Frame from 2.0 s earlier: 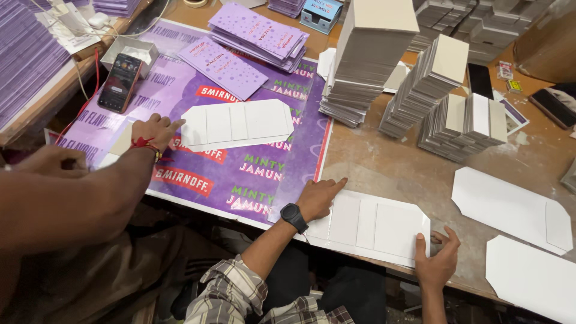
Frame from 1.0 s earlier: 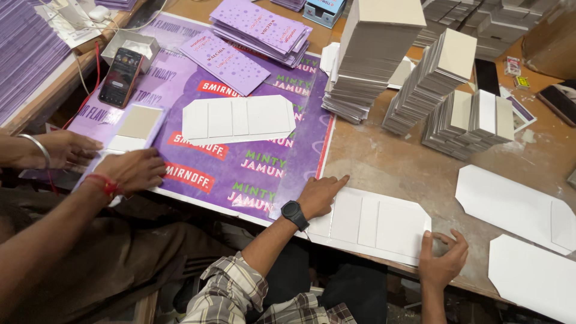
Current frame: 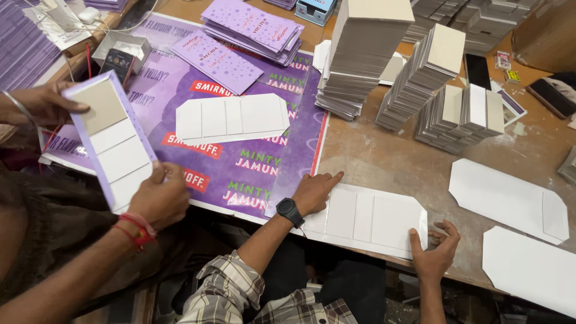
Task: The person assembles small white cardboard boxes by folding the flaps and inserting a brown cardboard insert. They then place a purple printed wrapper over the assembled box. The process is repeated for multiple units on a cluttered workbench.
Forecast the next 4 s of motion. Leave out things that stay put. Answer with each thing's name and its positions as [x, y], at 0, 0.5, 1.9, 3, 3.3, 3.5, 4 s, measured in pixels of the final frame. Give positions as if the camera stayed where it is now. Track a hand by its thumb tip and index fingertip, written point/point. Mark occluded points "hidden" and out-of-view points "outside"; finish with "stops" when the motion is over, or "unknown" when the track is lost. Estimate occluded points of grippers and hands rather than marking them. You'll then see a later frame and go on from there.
left hand: [323, 197]/[341, 172] [324, 198]/[341, 174] [324, 199]/[342, 174] [324, 190]/[349, 168] [323, 185]/[327, 162] [320, 188]/[312, 161] [320, 193]/[313, 166]

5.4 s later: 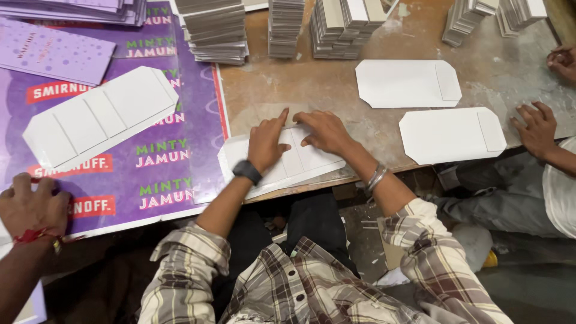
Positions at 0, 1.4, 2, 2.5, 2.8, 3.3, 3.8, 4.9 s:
purple-edged white box cover with panels: [284, 157] [310, 167] [290, 149] [290, 159] [291, 160] [288, 156] [284, 156] [282, 156]
left hand: [286, 148]/[282, 110] [291, 188]/[286, 158] [293, 147]/[295, 98] [274, 166]/[267, 127] [273, 170]/[259, 131] [256, 185]/[247, 133] [250, 189]/[251, 132] [248, 190]/[251, 128]
right hand: [303, 146]/[297, 121] [319, 201]/[340, 182] [317, 139]/[302, 104] [302, 154]/[305, 119] [284, 175]/[282, 140] [321, 171]/[323, 128] [322, 179]/[321, 127] [321, 181]/[311, 124]

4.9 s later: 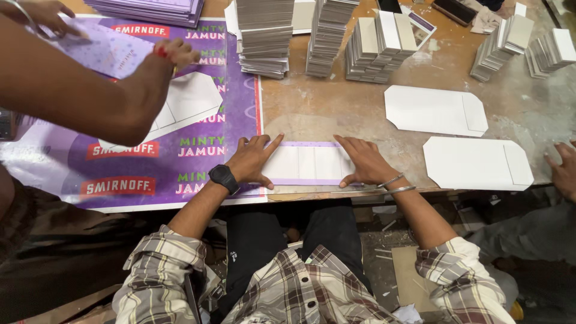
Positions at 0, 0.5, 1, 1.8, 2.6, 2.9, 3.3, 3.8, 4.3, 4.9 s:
purple-edged white box cover with panels: [306, 163] [307, 162] [307, 161] [308, 164] [290, 144] [292, 138] [293, 140] [294, 144] [293, 145] [290, 148]
left hand: [270, 192]/[281, 134] [271, 190]/[282, 133] [271, 189]/[281, 133] [272, 172]/[283, 130] [260, 167]/[254, 146] [271, 177]/[272, 152] [271, 186]/[282, 162] [271, 191]/[289, 170] [269, 191]/[293, 179] [286, 204]/[300, 172]
right hand: [341, 191]/[336, 136] [344, 182]/[337, 133] [344, 181]/[339, 133] [348, 173]/[342, 131] [332, 168]/[330, 147] [318, 182]/[313, 165] [320, 187]/[316, 176] [320, 194]/[315, 184] [320, 197]/[314, 185] [306, 207]/[302, 180]

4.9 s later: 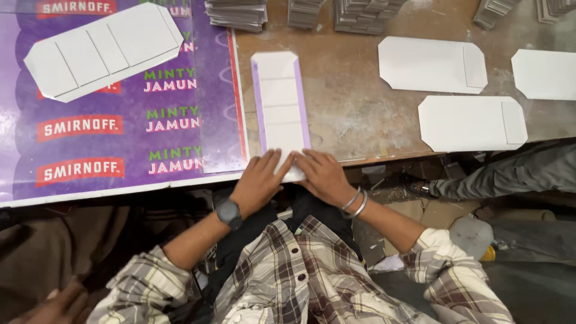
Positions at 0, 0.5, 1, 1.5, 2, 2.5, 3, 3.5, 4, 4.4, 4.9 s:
purple-edged white box cover with panels: [281, 115] [279, 111] [283, 109] [285, 122] [281, 135] [285, 149] [288, 151] [288, 151] [291, 157] [291, 159] [296, 161]
left hand: [278, 178]/[293, 145] [287, 179]/[288, 129] [275, 168]/[283, 132] [262, 145]/[238, 114] [256, 117]/[217, 87] [263, 120]/[244, 79] [264, 124]/[245, 84] [266, 120]/[260, 64] [273, 111]/[259, 56] [270, 112]/[274, 80] [263, 104]/[255, 80]
right hand: [299, 180]/[295, 152] [287, 174]/[304, 127] [306, 166]/[322, 125] [314, 170]/[328, 155] [318, 158]/[336, 136] [304, 99]/[310, 79] [304, 100]/[308, 77] [306, 98]/[296, 68] [286, 115]/[273, 73] [288, 118]/[289, 93] [319, 172]/[334, 154]

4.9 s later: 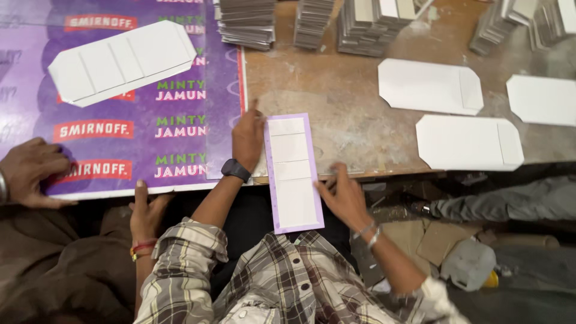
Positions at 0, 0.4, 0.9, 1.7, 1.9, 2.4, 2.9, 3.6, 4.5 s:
purple-edged white box cover with panels: [293, 173] [294, 173] [247, 148] [206, 118] [205, 119] [142, 61] [113, 67] stops
white wrapper sheet with purple printed back: [430, 87] [430, 87] [430, 87] [430, 87] [430, 87] [430, 87] [435, 84] [395, 79] [309, 139]
left hand: [263, 121]/[255, 99] [253, 125]/[234, 107] [232, 141]/[212, 126] [194, 119]/[177, 108] [195, 118]/[174, 107] [134, 67]/[108, 64] [181, 103]/[159, 97] [309, 123]/[300, 89] [266, 154]/[257, 137]
right hand: [317, 184]/[331, 167] [318, 198]/[332, 176] [304, 177]/[312, 164] [316, 144]/[332, 131] [317, 144]/[332, 131] [321, 146]/[334, 134] [368, 106]/[387, 89] [471, 35]/[484, 16] [271, 154]/[275, 133]

